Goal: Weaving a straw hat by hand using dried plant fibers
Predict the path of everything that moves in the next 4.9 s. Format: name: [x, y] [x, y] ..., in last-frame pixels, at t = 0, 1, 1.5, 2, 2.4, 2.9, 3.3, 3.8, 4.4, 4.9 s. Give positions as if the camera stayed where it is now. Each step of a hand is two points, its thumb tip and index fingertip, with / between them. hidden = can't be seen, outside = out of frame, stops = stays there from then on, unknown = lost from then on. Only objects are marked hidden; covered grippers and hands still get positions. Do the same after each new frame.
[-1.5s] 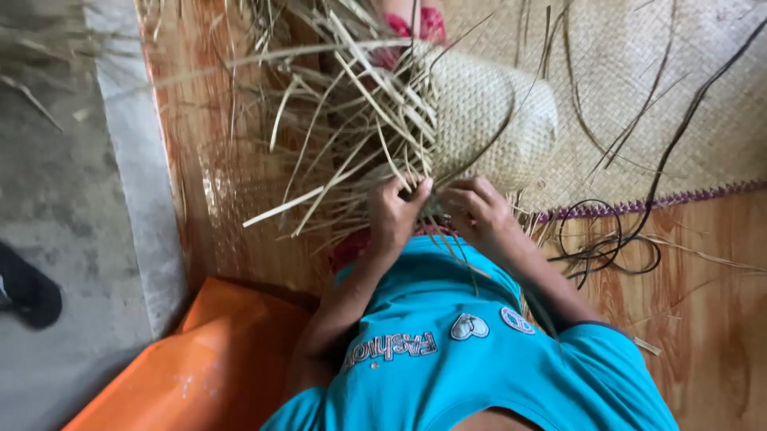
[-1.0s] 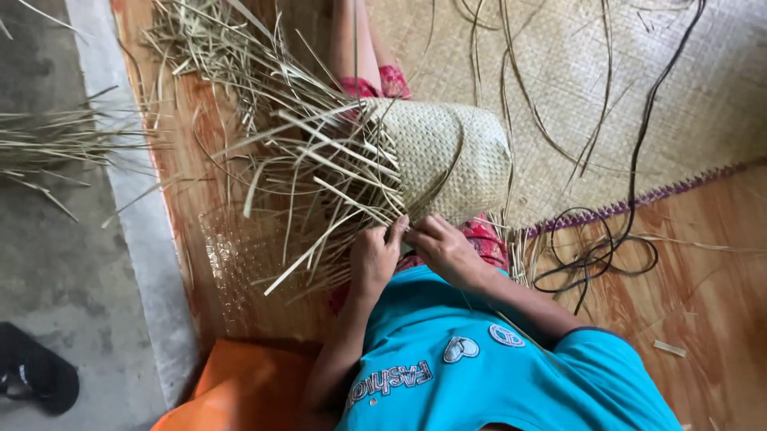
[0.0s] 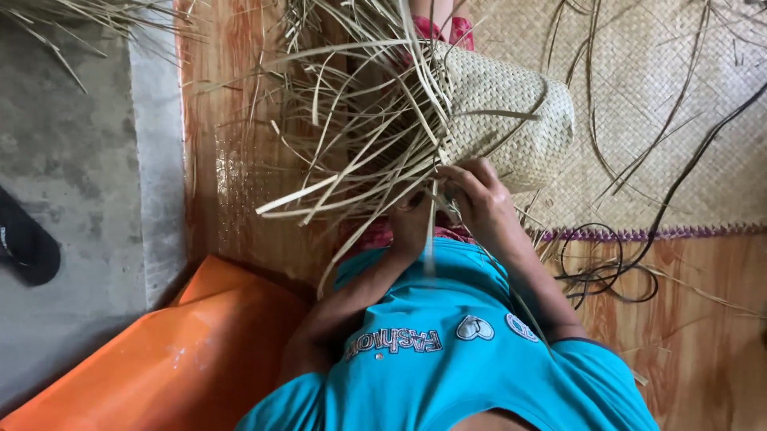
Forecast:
left hand: [440, 190]/[433, 183] [437, 171]/[437, 182] [402, 192]/[411, 196] [423, 186]/[417, 191] [436, 191]/[431, 200] [433, 193]/[431, 199] [432, 189]/[433, 195] [433, 179]/[433, 187] [434, 184]/[438, 188] [436, 181]/[440, 183]
right hand: [448, 184]/[439, 171] [445, 212]/[454, 172] [424, 216]/[433, 177] [431, 214]/[431, 182] [428, 214]/[444, 210] [496, 207]/[473, 211] [447, 208]/[435, 207] [445, 166]/[435, 180] [453, 178]/[456, 178] [456, 177]/[456, 175]

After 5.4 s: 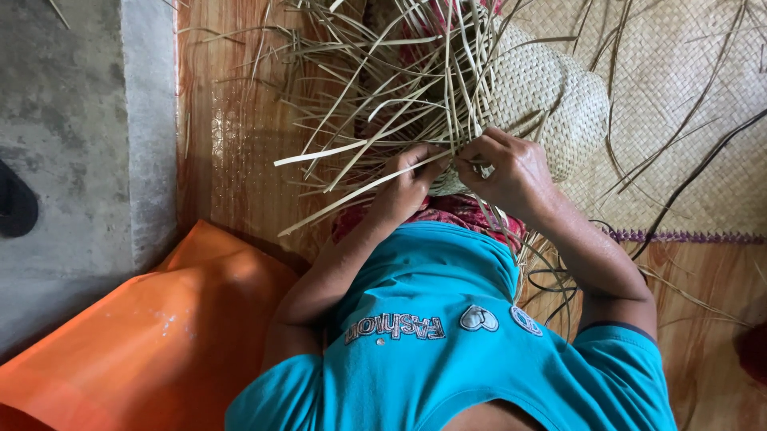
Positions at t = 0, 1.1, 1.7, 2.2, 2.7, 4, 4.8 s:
left hand: [448, 161]/[452, 163] [435, 174]/[432, 181] [439, 165]/[443, 171] [440, 176]/[442, 180] [449, 172]/[448, 183] [453, 171]/[446, 182] [459, 176]/[455, 187]
right hand: [466, 164]/[469, 159] [477, 173]/[477, 157] [447, 157]/[459, 156] [460, 187]/[451, 178] [447, 160]/[457, 155] [463, 186]/[460, 186] [473, 192]/[468, 189]

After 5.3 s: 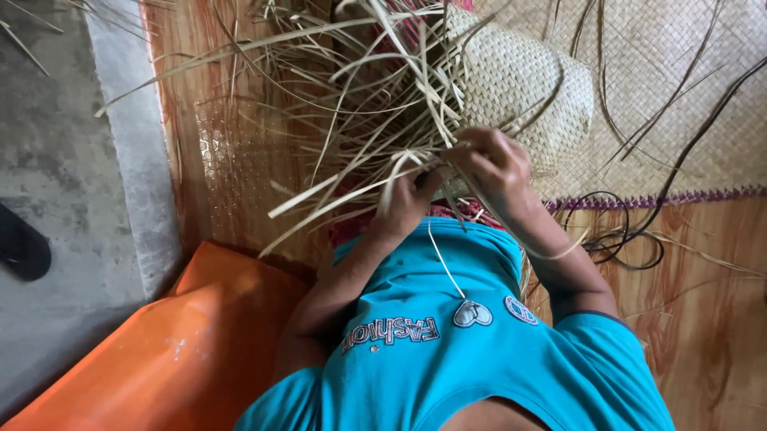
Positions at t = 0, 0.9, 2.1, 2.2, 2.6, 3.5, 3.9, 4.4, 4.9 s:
left hand: [448, 171]/[447, 172] [457, 171]/[441, 168] [447, 156]/[445, 163] [448, 165]/[437, 173] [415, 157]/[405, 160] [419, 168]/[414, 167] [419, 170]/[418, 177] [436, 183]/[435, 188] [447, 176]/[443, 188]
right hand: [451, 151]/[453, 152] [461, 191]/[458, 193] [423, 223]/[414, 204] [426, 222]/[419, 206] [437, 196]/[440, 175] [442, 196]/[436, 190] [444, 196]/[441, 188] [446, 227]/[448, 224] [453, 187]/[444, 182]

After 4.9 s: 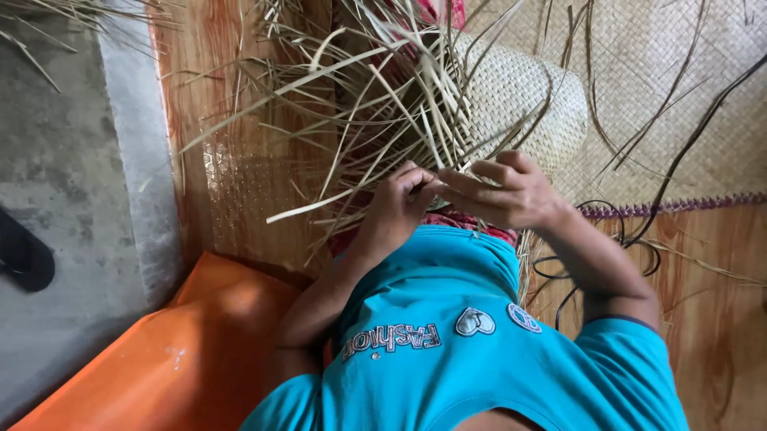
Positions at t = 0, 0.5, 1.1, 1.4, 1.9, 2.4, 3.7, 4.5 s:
left hand: [443, 183]/[439, 195] [439, 172]/[436, 181] [435, 173]/[440, 172] [434, 174]/[438, 174] [424, 177]/[426, 179] [425, 178]/[425, 185] [430, 182]/[434, 177] [433, 180]/[435, 178]
right hand: [448, 193]/[440, 189] [459, 154]/[448, 171] [454, 167]/[458, 169] [452, 172]/[458, 169] [491, 143]/[494, 146] [459, 173]/[449, 173] [447, 186]/[436, 179] [436, 165]/[445, 158]

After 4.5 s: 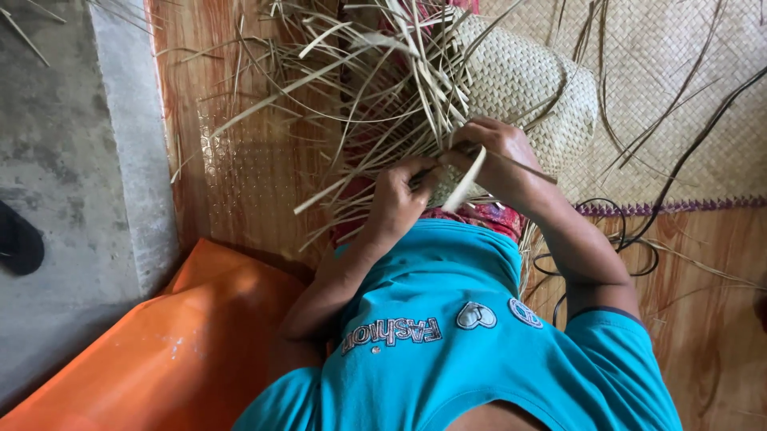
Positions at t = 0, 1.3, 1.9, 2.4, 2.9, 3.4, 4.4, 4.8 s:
left hand: [440, 173]/[442, 170] [441, 168]/[441, 170] [433, 165]/[437, 169] [443, 170]/[440, 173] [452, 170]/[444, 178] [451, 168]/[447, 177] [452, 166]/[428, 194] [444, 171]/[416, 202]
right hand: [444, 157]/[453, 150] [451, 191]/[446, 185] [451, 155]/[452, 152] [461, 176]/[458, 178] [459, 156]/[456, 152] [459, 190]/[460, 189] [470, 192]/[466, 198] [452, 201]/[454, 201]

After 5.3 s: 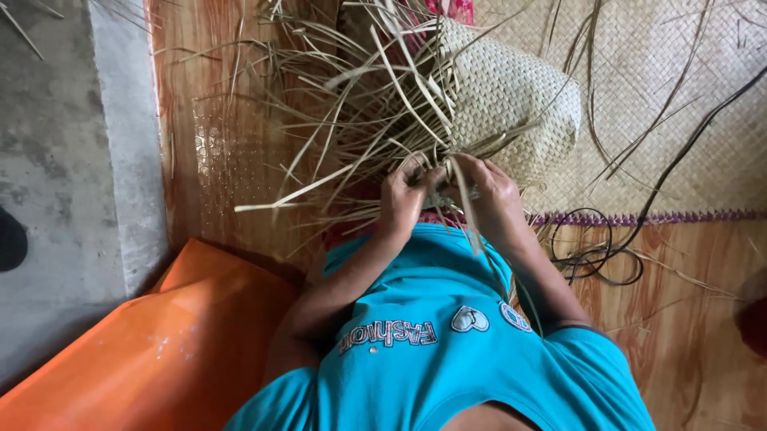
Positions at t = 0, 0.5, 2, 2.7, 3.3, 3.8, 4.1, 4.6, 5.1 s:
partly woven straw hat: [491, 105] [492, 103] [486, 105] [496, 104] [491, 105] [490, 107] [491, 105] [505, 114] [506, 112]
left hand: [449, 172]/[438, 167] [438, 172]/[442, 163] [441, 161]/[440, 167] [431, 153]/[435, 167] [417, 178]/[420, 176] [420, 186]/[422, 183] [419, 181]/[422, 183] [433, 184]/[441, 185] [442, 177]/[447, 181]
right hand: [444, 187]/[455, 155] [451, 173]/[439, 156] [522, 231]/[523, 217] [441, 194]/[439, 180] [439, 187]/[440, 169] [437, 194]/[447, 195] [443, 190]/[442, 190] [449, 200]/[450, 205] [464, 181]/[457, 186]

